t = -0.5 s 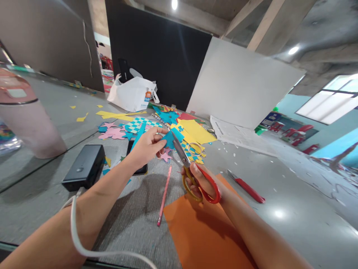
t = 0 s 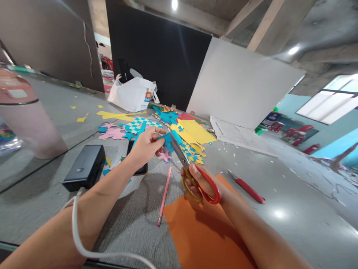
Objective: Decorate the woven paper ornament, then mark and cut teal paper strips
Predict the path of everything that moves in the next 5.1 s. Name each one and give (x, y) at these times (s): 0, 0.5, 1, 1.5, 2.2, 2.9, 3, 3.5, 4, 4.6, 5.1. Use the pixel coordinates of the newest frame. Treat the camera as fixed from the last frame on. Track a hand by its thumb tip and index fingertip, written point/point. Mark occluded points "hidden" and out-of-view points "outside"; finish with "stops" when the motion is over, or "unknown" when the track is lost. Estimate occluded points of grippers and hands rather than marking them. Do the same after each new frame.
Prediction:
left hand: (167, 141)/(166, 134) (166, 140)/(164, 134) (168, 143)/(166, 136) (173, 147)/(168, 138) (175, 147)/(168, 143) (177, 148)/(166, 147) (177, 148)/(166, 148) (178, 148)/(163, 147) (177, 149)/(164, 148) (172, 142)/(166, 141) (165, 141)/(167, 134)
right hand: (191, 163)/(184, 176) (190, 163)/(183, 177) (192, 162)/(184, 174) (193, 162)/(184, 172) (191, 162)/(184, 173) (189, 165)/(185, 174) (188, 165)/(185, 174) (188, 164)/(185, 174) (187, 164)/(185, 174) (191, 164)/(185, 174) (198, 164)/(194, 181)

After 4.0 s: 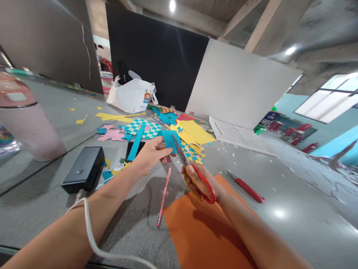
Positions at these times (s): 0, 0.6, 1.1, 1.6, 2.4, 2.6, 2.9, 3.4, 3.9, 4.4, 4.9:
scissors with red and yellow handles: (189, 165) (188, 167) (194, 168) (192, 171) stops
left hand: (176, 149)/(163, 149) (171, 143)/(165, 142) (164, 142)/(166, 135) (162, 144)/(168, 140) stops
right hand: (186, 165)/(184, 174) (189, 164)/(184, 175) (197, 164)/(193, 181) (194, 172)/(194, 182) (191, 174)/(195, 183) stops

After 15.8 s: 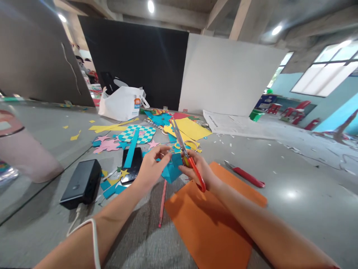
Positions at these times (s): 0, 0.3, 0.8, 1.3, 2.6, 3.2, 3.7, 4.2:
scissors with red and yellow handles: (187, 156) (190, 154) (191, 155) (190, 156) (193, 153) (180, 169) stops
small teal paper piece: (173, 166) (177, 163) (177, 163) (178, 164) (166, 153) (152, 144) (153, 144) (155, 142)
left hand: (173, 155)/(172, 151) (176, 159)/(175, 161) (176, 163)/(174, 159) (176, 163)/(175, 162) (163, 148)/(159, 150) (151, 144)/(144, 148) (153, 144)/(146, 148) (155, 147)/(146, 152)
right hand: (175, 169)/(181, 158) (178, 165)/(183, 155) (177, 164)/(183, 157) (178, 166)/(185, 158) (185, 151)/(185, 162) (180, 164)/(176, 183) (180, 164)/(177, 182) (176, 167)/(176, 182)

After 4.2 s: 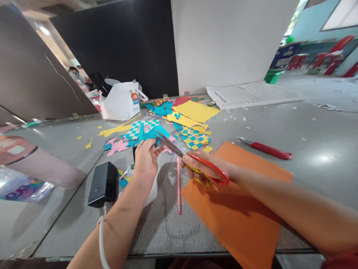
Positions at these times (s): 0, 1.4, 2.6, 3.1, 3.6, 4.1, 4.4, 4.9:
small teal paper piece: (156, 135) (162, 133) (165, 135) stops
left hand: (156, 140)/(149, 147) (164, 140)/(160, 144) (171, 141)/(167, 142) (172, 142)/(168, 144) (173, 141)/(167, 144) (171, 141)/(165, 144) (169, 141)/(164, 144) (166, 140)/(161, 144)
right hand: (181, 157)/(185, 171) (190, 149)/(190, 170) (186, 151)/(186, 166) stops

